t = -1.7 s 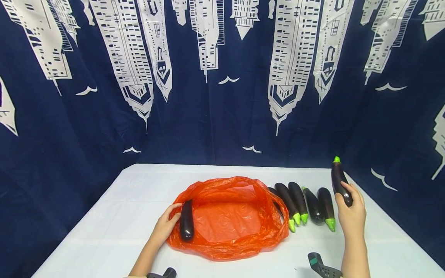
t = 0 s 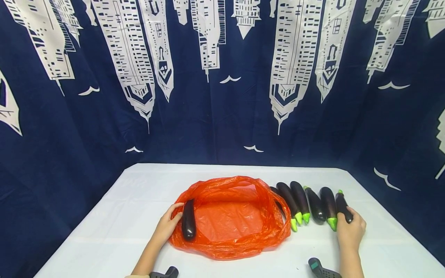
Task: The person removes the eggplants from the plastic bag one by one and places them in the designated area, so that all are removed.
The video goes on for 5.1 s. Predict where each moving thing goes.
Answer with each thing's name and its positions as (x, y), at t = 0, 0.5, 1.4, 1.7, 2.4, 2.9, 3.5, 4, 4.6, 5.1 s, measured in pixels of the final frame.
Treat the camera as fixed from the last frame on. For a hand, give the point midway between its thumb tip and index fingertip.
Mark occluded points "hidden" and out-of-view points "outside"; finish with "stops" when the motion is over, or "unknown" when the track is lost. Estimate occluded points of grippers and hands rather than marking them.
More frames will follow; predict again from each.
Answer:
right hand: (352, 210) (355, 211) (354, 212) (355, 212) (359, 210) (350, 202) (334, 192) (311, 186) (291, 181) (273, 182)

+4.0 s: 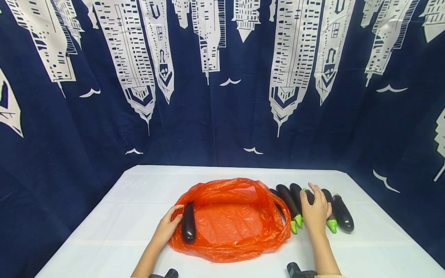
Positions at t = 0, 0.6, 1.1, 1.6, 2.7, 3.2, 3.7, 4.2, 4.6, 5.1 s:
right hand: (311, 188) (291, 183) (272, 184) (250, 189) (218, 210) (205, 216) (196, 216) (187, 218) (186, 222) (190, 219)

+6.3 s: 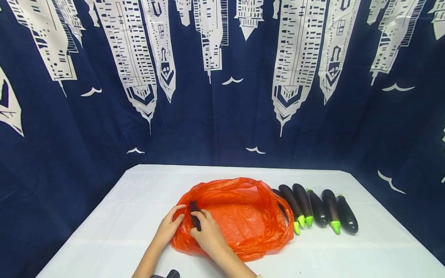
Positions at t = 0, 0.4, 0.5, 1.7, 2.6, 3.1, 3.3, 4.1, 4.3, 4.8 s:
dark purple eggplant with green stem: (196, 218) (201, 217) (203, 216) (226, 213) (243, 206) (261, 193) (268, 189) (317, 180) (325, 181) (350, 192)
right hand: (197, 222) (202, 221) (204, 221) (227, 221) (249, 216) (267, 202) (273, 198) (321, 185) (329, 186) (356, 192)

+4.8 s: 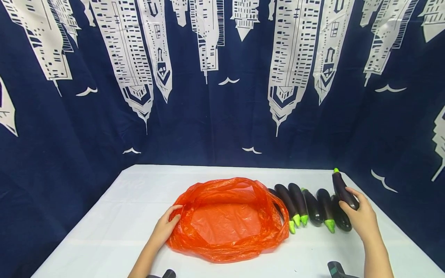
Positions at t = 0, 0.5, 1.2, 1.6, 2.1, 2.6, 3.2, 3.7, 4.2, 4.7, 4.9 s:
dark purple eggplant with green stem: (344, 191) (352, 202) (357, 208) (356, 210) (354, 213) (355, 213) (358, 214) (364, 220) stops
right hand: (349, 191) (359, 203) (365, 210) (366, 212) (364, 214) (367, 215) (372, 212) (369, 203) (359, 189) (337, 181) (328, 181)

